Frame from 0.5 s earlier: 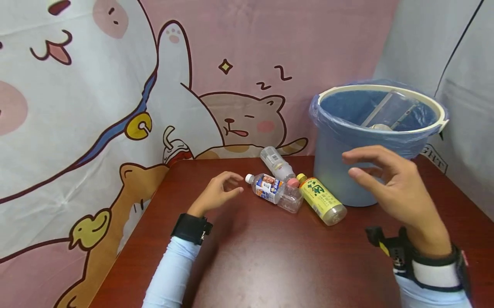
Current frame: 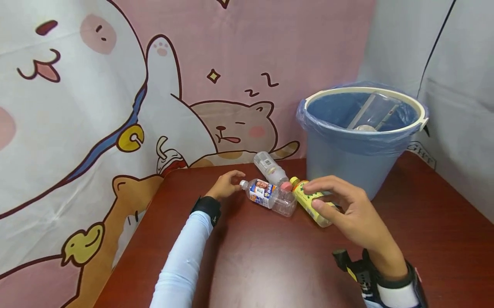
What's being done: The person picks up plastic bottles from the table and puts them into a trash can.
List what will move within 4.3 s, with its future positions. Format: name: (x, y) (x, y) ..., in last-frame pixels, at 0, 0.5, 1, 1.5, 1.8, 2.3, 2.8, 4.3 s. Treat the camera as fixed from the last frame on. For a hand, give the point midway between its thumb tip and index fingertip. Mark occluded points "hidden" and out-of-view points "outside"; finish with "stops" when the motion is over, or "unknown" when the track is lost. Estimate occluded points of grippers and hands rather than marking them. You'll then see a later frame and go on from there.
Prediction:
clear bottle with blue label: (269, 197) (272, 197) (269, 197) (273, 190) (271, 193) (262, 194) (246, 192) hidden
left hand: (242, 184) (244, 189) (234, 190) (222, 198) (218, 203) (219, 204) (220, 197) unknown
right hand: (309, 199) (306, 201) (312, 190) (309, 183) (301, 192) (301, 194) (305, 188) unknown

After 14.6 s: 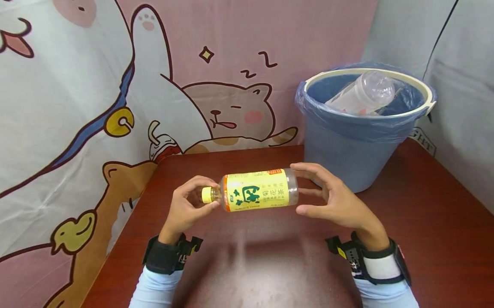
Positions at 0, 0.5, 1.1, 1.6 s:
yellow-label tea bottle: (255, 191) (245, 192) (248, 181) hidden
right hand: (296, 189) (291, 189) (308, 172) unknown

